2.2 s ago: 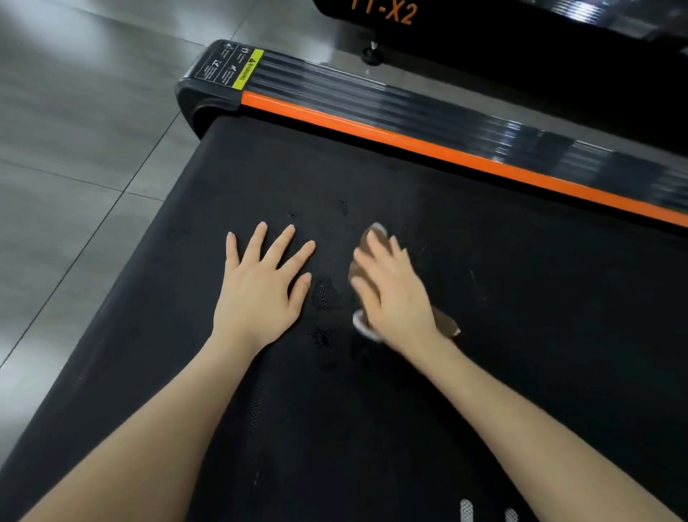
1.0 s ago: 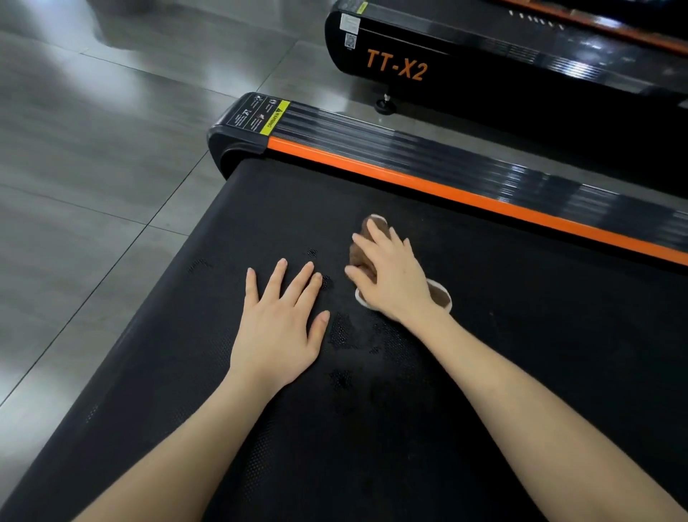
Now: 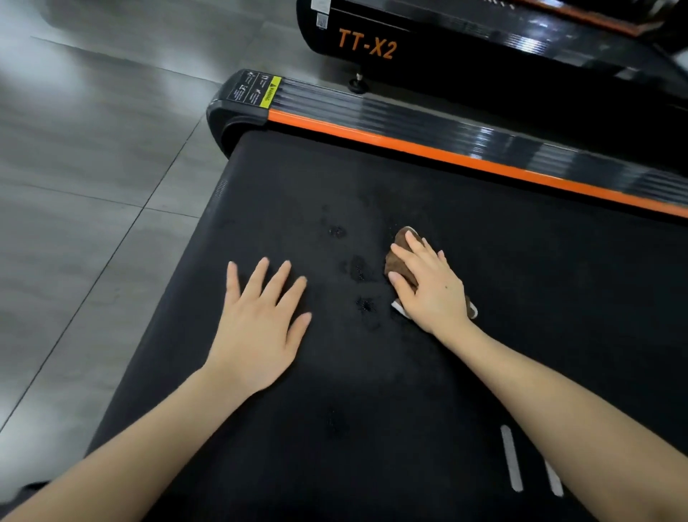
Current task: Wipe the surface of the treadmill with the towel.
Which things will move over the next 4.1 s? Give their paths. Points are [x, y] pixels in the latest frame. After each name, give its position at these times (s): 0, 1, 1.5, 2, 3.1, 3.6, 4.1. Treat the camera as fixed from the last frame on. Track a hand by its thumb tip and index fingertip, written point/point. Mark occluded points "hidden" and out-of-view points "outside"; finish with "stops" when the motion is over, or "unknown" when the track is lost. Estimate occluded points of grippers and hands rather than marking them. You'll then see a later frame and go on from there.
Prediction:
brown towel with white trim: [421, 280] [377, 389] [356, 419] [372, 451] [367, 233] [353, 266] [369, 222]
left hand: [307, 313]/[295, 287] [279, 344]/[275, 307] [272, 341]/[275, 305] [259, 338]/[271, 305] [275, 292]/[266, 263] stops
right hand: [392, 273]/[393, 246] [340, 380]/[338, 340] [313, 414]/[311, 375] [321, 475]/[302, 432] [341, 209]/[343, 195] [318, 253]/[313, 233] [335, 210]/[335, 190]

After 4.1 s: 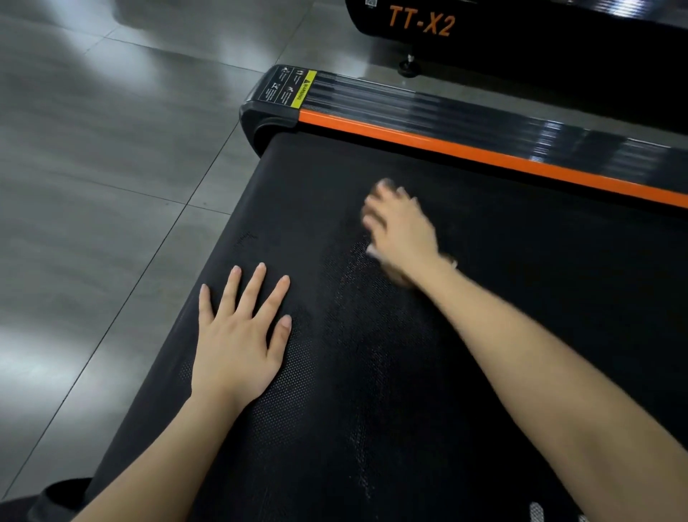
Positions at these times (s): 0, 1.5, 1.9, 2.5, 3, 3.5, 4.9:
brown towel with white trim: [400, 237] [389, 346] [358, 459] [307, 383] [308, 303] [392, 298] [299, 221]
left hand: [286, 315]/[282, 281] [274, 311]/[270, 275] [218, 332]/[208, 292] [178, 360]/[174, 321] [173, 360]/[163, 323] [179, 356]/[167, 321] [236, 263]/[217, 243]
right hand: [362, 223]/[364, 200] [347, 343]/[338, 310] [309, 451]/[305, 408] [255, 383]/[263, 345] [263, 283]/[273, 258] [360, 264]/[365, 244] [254, 207]/[253, 191]

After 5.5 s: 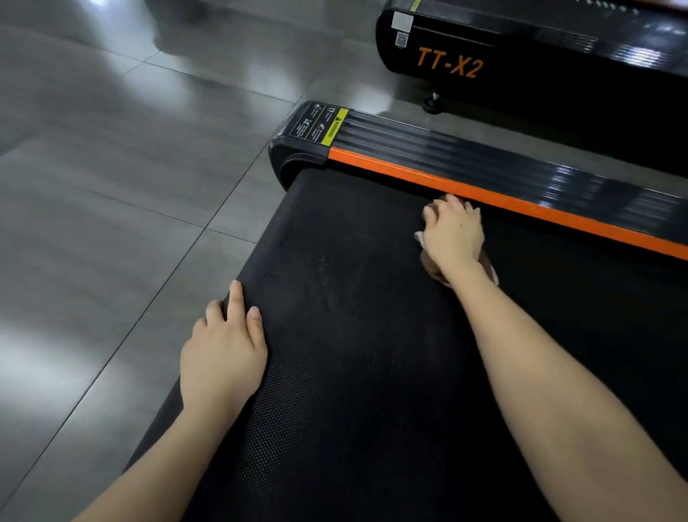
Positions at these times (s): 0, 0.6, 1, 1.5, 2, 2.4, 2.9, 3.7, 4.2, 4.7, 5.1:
brown towel with white trim: [454, 248] [348, 369] [415, 339] outside outside [230, 399] [205, 495] [318, 240] [310, 218] [357, 248] outside
left hand: [252, 308]/[234, 280] [250, 306]/[233, 278] [251, 304]/[232, 276] [250, 317]/[238, 284] [58, 503]/[71, 453] [70, 493]/[69, 445] [45, 442]/[90, 458] [240, 368]/[221, 339] [237, 370]/[224, 345] [235, 363]/[221, 344] [107, 381]/[119, 383]
right hand: [431, 208]/[436, 209] [288, 369]/[293, 334] [384, 304]/[387, 283] outside/[345, 499] outside [143, 400]/[163, 374] outside/[120, 508] [272, 226]/[270, 212] [260, 211]/[266, 201] [320, 234]/[321, 217] outside/[207, 516]

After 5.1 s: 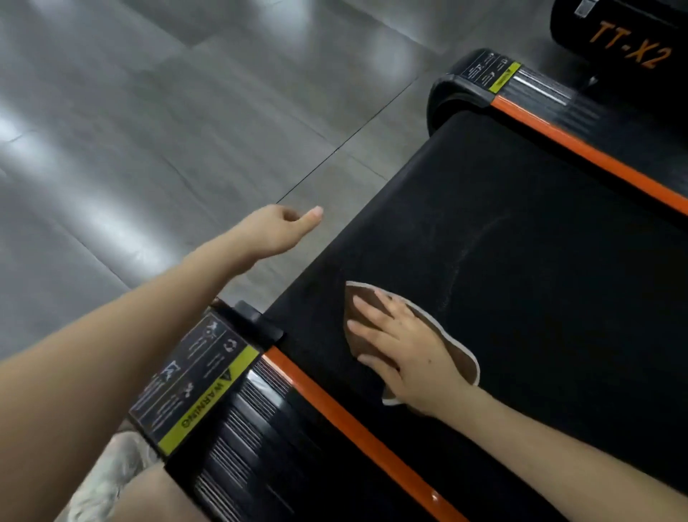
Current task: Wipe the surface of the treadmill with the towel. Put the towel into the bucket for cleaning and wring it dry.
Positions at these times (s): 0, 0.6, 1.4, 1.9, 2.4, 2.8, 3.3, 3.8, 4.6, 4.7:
brown towel with white trim: [403, 342] [350, 288] [350, 280] [267, 68] outside outside outside outside outside outside
left hand: [325, 206]/[307, 222] [264, 189]/[264, 217] [263, 189]/[269, 214] [243, 69]/[245, 100] outside outside outside outside outside outside
right hand: [361, 350]/[351, 323] [314, 271]/[323, 256] [314, 278]/[323, 264] [288, 76]/[302, 70] outside outside outside outside outside outside

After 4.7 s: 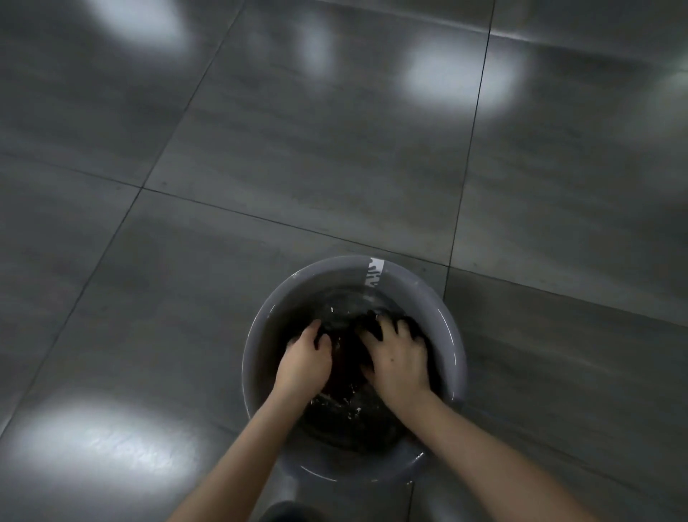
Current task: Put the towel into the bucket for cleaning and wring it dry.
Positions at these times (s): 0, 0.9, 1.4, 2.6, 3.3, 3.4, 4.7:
brown towel with white trim: [349, 355] [346, 387] [337, 368] [355, 363] [357, 372] stops
left hand: [325, 333]/[317, 315] [337, 333]/[358, 348] [306, 331]/[312, 333] [341, 301]/[359, 298] [328, 307]/[344, 354] [327, 309]/[348, 356] [338, 317]/[362, 353]
right hand: [367, 383]/[367, 342] [352, 347]/[343, 363] [358, 380]/[359, 346] [382, 309]/[344, 322] [371, 324]/[356, 354] [372, 324]/[355, 354] [379, 332]/[353, 368]

